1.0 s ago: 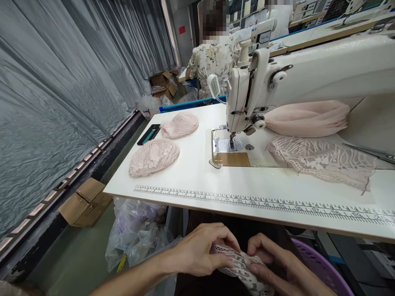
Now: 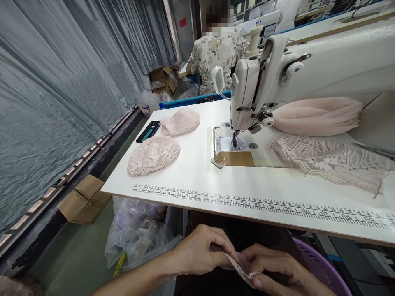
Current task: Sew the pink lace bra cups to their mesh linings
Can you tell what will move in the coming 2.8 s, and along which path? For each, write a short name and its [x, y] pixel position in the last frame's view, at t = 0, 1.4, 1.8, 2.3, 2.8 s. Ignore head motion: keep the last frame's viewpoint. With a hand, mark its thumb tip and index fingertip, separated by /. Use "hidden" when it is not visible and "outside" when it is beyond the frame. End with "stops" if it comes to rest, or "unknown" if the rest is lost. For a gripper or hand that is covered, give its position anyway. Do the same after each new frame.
pink lace bra cup with mesh lining: [241, 270] [244, 261] [239, 267] [225, 258] [221, 257]
left hand: [237, 264]/[244, 264] [245, 264]/[244, 256] [238, 259]/[225, 250] [209, 242]/[199, 233] [213, 247]/[202, 239]

